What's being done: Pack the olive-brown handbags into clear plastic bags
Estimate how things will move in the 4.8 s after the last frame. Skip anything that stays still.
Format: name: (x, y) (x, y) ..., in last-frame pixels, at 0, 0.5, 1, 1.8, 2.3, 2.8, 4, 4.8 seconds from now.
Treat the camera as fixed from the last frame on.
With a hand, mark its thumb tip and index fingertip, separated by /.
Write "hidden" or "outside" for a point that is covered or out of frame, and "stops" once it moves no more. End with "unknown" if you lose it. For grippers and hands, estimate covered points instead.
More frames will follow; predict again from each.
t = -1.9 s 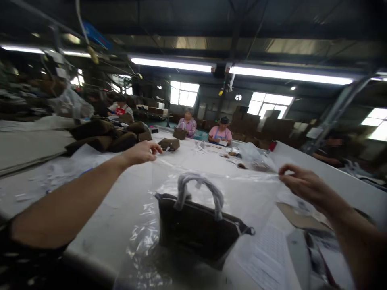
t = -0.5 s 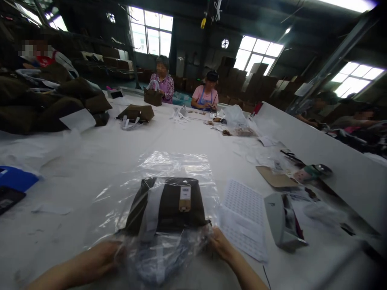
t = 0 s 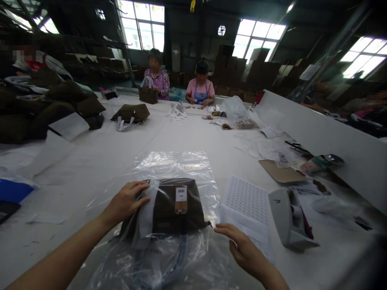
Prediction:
olive-brown handbag with wrapped handles: (166, 209) (164, 196) stops
clear plastic bag: (166, 230) (166, 208) stops
small white sticker: hidden hidden hidden hidden hidden hidden (283, 244) (126, 187)
left hand: (150, 196)/(150, 187) (149, 196)/(153, 187) (217, 198)/(214, 195) (219, 212)/(226, 206) (247, 242)/(254, 234) (247, 247)/(252, 236) (249, 250)/(258, 238) (151, 217)/(148, 200)
right hand: (230, 246)/(213, 232) (211, 252)/(195, 240) (254, 242)/(255, 232) (277, 251)/(276, 238) (280, 259)/(280, 256) (270, 251)/(272, 248) (285, 242)/(282, 245) (128, 186)/(131, 187)

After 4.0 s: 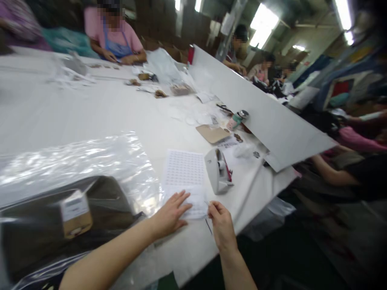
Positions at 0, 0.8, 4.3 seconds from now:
olive-brown handbag with wrapped handles: (67, 222) (67, 222) (91, 210)
clear plastic bag: (70, 234) (70, 234) (99, 234)
small white sticker: (209, 205) outside hidden
left hand: (185, 224)/(193, 208) outside unknown
right hand: (210, 204)/(209, 206) outside (137, 245)/(145, 248)

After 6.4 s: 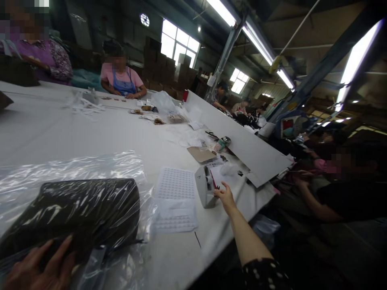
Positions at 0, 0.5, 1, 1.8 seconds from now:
olive-brown handbag with wrapped handles: (74, 227) (71, 227) (67, 228) (81, 223)
clear plastic bag: (74, 251) (72, 253) (67, 257) (77, 253)
right hand: (216, 190)/(219, 186) (202, 208)/(208, 213) (45, 243)/(52, 227) (121, 267)/(112, 270)

